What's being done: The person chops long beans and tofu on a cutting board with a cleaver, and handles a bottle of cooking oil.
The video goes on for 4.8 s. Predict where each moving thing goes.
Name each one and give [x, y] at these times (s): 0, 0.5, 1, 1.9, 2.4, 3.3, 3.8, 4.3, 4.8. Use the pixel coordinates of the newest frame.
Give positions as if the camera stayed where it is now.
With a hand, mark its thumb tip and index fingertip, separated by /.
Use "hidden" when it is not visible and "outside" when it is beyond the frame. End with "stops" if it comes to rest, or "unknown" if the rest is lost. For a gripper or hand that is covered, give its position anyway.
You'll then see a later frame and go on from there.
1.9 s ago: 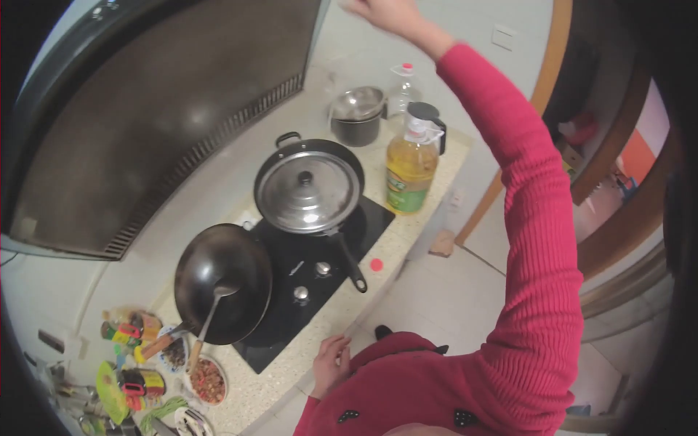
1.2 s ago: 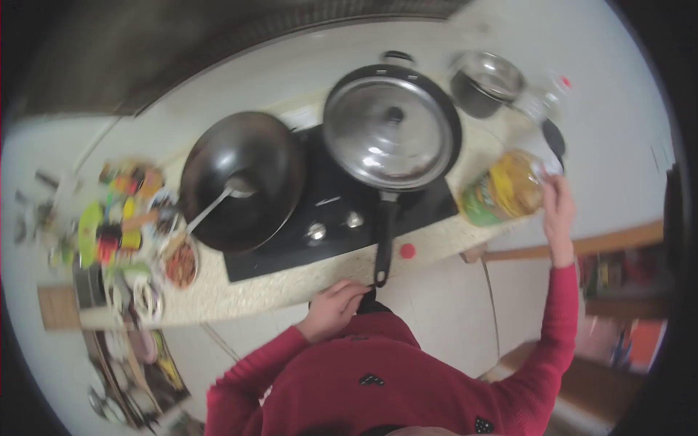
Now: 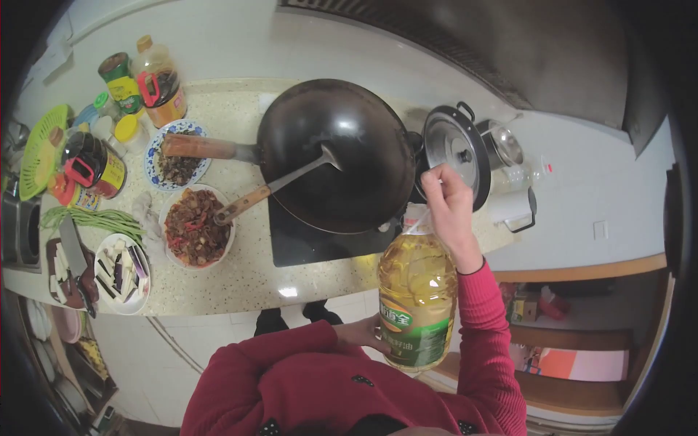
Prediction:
large cooking oil bottle with green label: [417, 296] [413, 284] [422, 273] [405, 293] [409, 282] [419, 202] [478, 206] [534, 286] [503, 232]
left hand: [391, 353]/[400, 319] [387, 342]/[400, 320] [394, 328]/[403, 308] [384, 353]/[398, 335] [380, 342]/[396, 327] [393, 265]/[404, 246] [446, 275]/[435, 206] [484, 318]/[484, 302] [275, 275]/[267, 272]
right hand: [430, 176]/[433, 194] [405, 145]/[413, 167] [424, 129]/[431, 153] [391, 158]/[400, 180] [404, 149]/[411, 169] [509, 58]/[512, 96] [653, 214]/[636, 230] [611, 230]/[607, 245] [559, 215]/[556, 224]

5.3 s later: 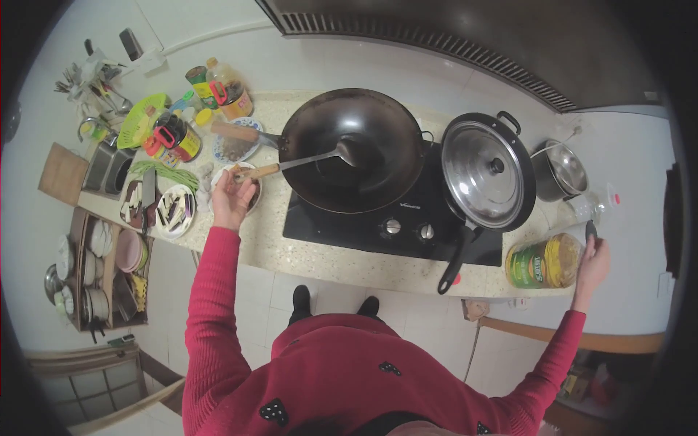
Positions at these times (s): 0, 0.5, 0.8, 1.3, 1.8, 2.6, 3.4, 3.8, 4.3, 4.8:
metal spatula with wooden handle: [294, 163] [345, 197] [323, 216] [333, 193] [320, 173] [282, 179] stops
black wok with wooden handle: [351, 150] [351, 150] [359, 148] [348, 148] [342, 149] [311, 149] stops
steel cleaver with black handle: [148, 190] [148, 190] [148, 190] [148, 190] [148, 190] [148, 190] [140, 195] [139, 197] [130, 204] [133, 217]
handful of white eggplant strips: [134, 198] [134, 198] [134, 198] [134, 198] [134, 198] [134, 198] [134, 195] [136, 193] [134, 192] [148, 199]
left hand: [227, 172]/[232, 172] [264, 227]/[276, 218] [220, 119]/[226, 123] [214, 115]/[223, 120] [213, 120]/[220, 128] [122, 210]/[121, 205] [124, 200]/[126, 199] [130, 197]/[133, 185] [132, 199]/[131, 184] [139, 202]/[140, 194]
right hand: [594, 236]/[592, 246] [316, 210]/[311, 218] [294, 235]/[291, 239] [299, 203]/[294, 208] [289, 191]/[288, 193] [182, 220]/[189, 217] [137, 213]/[144, 201] [138, 220]/[139, 224] [128, 223]/[130, 224] [128, 224]/[130, 227]

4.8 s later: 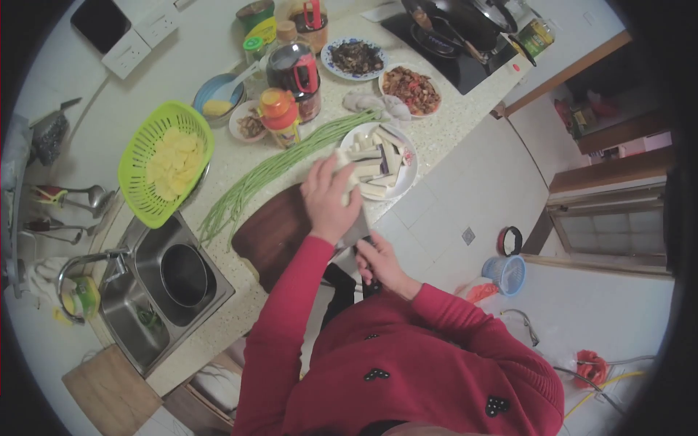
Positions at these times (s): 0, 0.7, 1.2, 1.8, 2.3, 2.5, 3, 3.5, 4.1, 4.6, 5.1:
steel cleaver with black handle: [356, 221] [442, 157] [395, 164] [402, 175] [393, 182] [388, 177] [376, 166] [365, 187] [339, 225] [316, 244] [281, 230]
bunch of green long beans: [280, 162] [280, 162] [280, 162] [280, 162] [283, 162] [289, 161] [285, 165] [287, 176] [279, 192] [281, 187] [283, 183]
handful of white eggplant strips: [345, 180] [376, 141] hidden hidden hidden hidden hidden hidden hidden hidden hidden
left hand: [348, 189]/[347, 171] [292, 189]/[293, 184] [290, 283]/[288, 285] [187, 271]/[185, 273] [270, 180]/[257, 160] [266, 185]/[257, 174] [264, 186]/[262, 175] [283, 196]/[279, 193] [272, 260]/[272, 255] [285, 248]/[285, 251] [290, 247]/[290, 254]
right hand: [353, 245]/[355, 247] [441, 205]/[443, 213] [412, 208]/[415, 217] [415, 223]/[416, 230] [416, 229]/[415, 228] [416, 222]/[411, 215] [407, 208]/[401, 203] [387, 235]/[386, 238] [377, 258]/[377, 258] [361, 261]/[356, 254] [326, 241]/[323, 238]

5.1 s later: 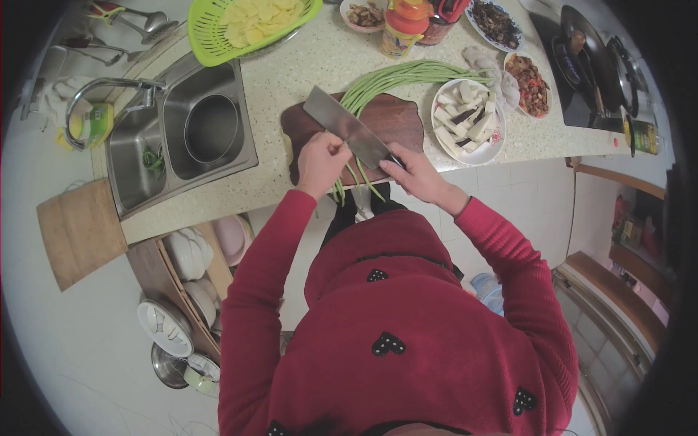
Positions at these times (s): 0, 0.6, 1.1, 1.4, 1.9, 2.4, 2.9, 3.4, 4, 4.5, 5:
steel cleaver with black handle: [346, 128] [352, 155] [351, 150] [350, 150] [323, 152] [301, 174] [297, 177] [292, 172] [381, 107] [345, 97] [339, 88]
bunch of green long beans: [372, 85] [357, 91] [356, 88] [358, 89] [349, 87] [348, 90] [348, 89] [351, 88] [345, 92] [372, 71] [372, 71]
left hand: [342, 150]/[339, 157] [298, 207]/[300, 201] [336, 187]/[338, 209] [351, 185]/[365, 196] [337, 183]/[345, 192] [333, 190]/[339, 197] [312, 185]/[317, 197] [318, 191]/[324, 196] [318, 183]/[325, 195] [312, 158]/[305, 175] [419, 229]/[436, 212]
right hand: [385, 164]/[383, 159] [402, 163]/[407, 160] [398, 157]/[399, 149] [399, 159]/[400, 151] [378, 165]/[382, 161] [347, 184]/[351, 174] [342, 186]/[346, 175] [327, 185]/[334, 175] [396, 158]/[394, 146] [381, 139]/[377, 124] [442, 201]/[434, 197]

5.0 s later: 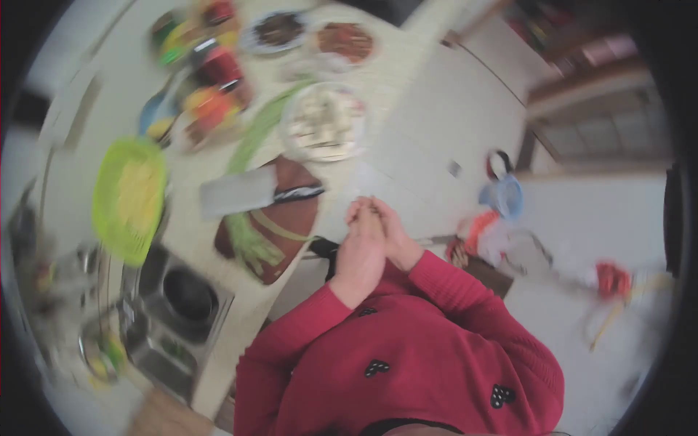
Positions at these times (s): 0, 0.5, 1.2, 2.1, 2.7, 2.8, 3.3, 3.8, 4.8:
steel cleaver with black handle: [238, 193] [238, 193] [238, 193] [269, 167] [305, 145] [301, 150] [267, 222] [269, 223] [270, 213]
bunch of green long beans: [242, 161] [242, 161] [242, 161] [248, 173] [256, 158] [253, 161] [273, 230] [268, 216] [251, 228]
left hand: [373, 235]/[373, 211] [476, 218]/[481, 216] [375, 251]/[378, 242] [249, 205]/[223, 208] [255, 168]/[246, 175] [251, 171]/[245, 180] [265, 258]/[263, 264] [240, 259]/[241, 253] [277, 233]/[281, 233]
right hand: [371, 198]/[362, 203] [491, 204]/[493, 207] [503, 205]/[500, 205] [320, 194]/[320, 182] [346, 178]/[350, 176] [343, 179]/[347, 177] [315, 237]/[316, 227] [306, 242]/[310, 230] [323, 210]/[311, 200]

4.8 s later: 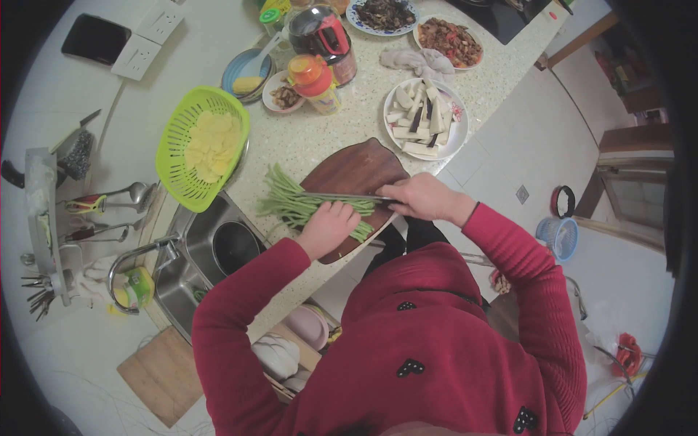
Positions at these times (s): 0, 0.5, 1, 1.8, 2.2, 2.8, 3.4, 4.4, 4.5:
steel cleaver with black handle: [338, 197] [391, 165] [383, 172] [349, 189] [330, 179] [329, 167] [297, 192] [299, 204] [293, 202]
bunch of green long beans: [314, 207] [316, 204] [324, 205] [319, 204] [321, 205] [323, 209] [334, 193] [341, 184] [341, 185]
left hand: [342, 218]/[346, 219] [339, 205]/[351, 187] [359, 208]/[335, 180] [345, 208]/[326, 185] [341, 207]/[328, 188] [344, 224]/[304, 194] [328, 229]/[313, 213] [325, 230]/[302, 217] [319, 231]/[303, 217]
right hand: [394, 206]/[384, 193] [425, 202]/[421, 190] [413, 213]/[409, 194] [387, 232]/[387, 213] [362, 213]/[370, 204] [363, 206]/[375, 202] [342, 215]/[340, 210] [346, 223]/[344, 210] [341, 221]/[338, 213]

